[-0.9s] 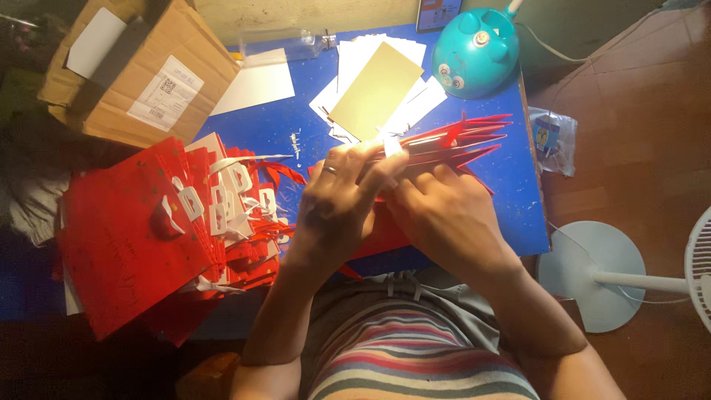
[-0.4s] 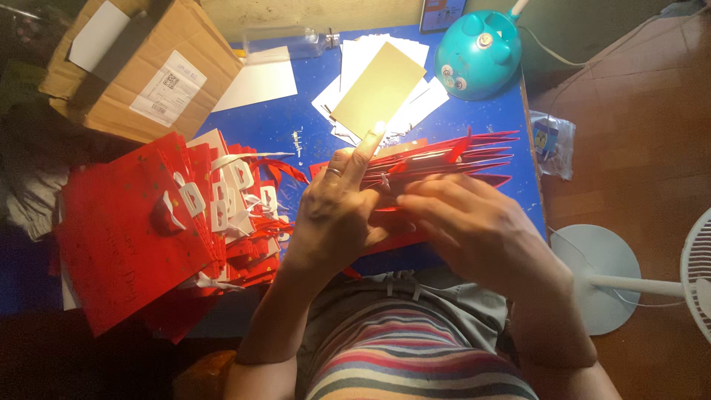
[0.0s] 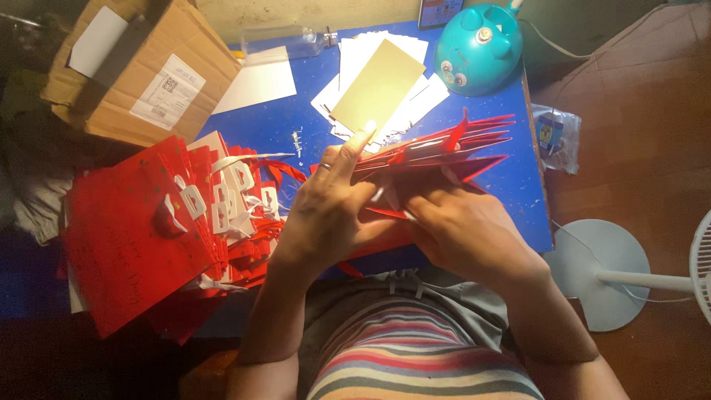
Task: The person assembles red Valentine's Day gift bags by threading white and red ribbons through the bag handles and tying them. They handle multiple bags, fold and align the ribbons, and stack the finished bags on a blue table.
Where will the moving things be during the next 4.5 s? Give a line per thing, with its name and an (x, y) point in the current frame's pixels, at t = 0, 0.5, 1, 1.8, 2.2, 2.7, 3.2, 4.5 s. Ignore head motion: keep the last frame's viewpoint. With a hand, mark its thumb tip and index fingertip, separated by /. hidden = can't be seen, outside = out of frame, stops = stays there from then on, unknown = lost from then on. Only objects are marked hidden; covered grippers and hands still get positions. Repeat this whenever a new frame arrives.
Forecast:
bunch of red gift bags: (422, 167) (423, 166) (424, 173) (419, 185) (415, 183) (415, 186) (416, 193) (412, 159)
left hand: (399, 224)/(373, 194) (408, 216)/(369, 196) (399, 194)/(382, 178) (375, 181)/(383, 163) (373, 162)/(385, 151) (371, 168)/(379, 150) (352, 159)/(370, 148) (364, 154)/(358, 132)
right hand: (410, 225)/(411, 213) (415, 220)/(408, 188) (415, 227)/(421, 177) (428, 247)/(426, 227) (430, 218)/(448, 155) (445, 219)/(437, 197) (451, 215)/(443, 205) (407, 210)/(394, 201)

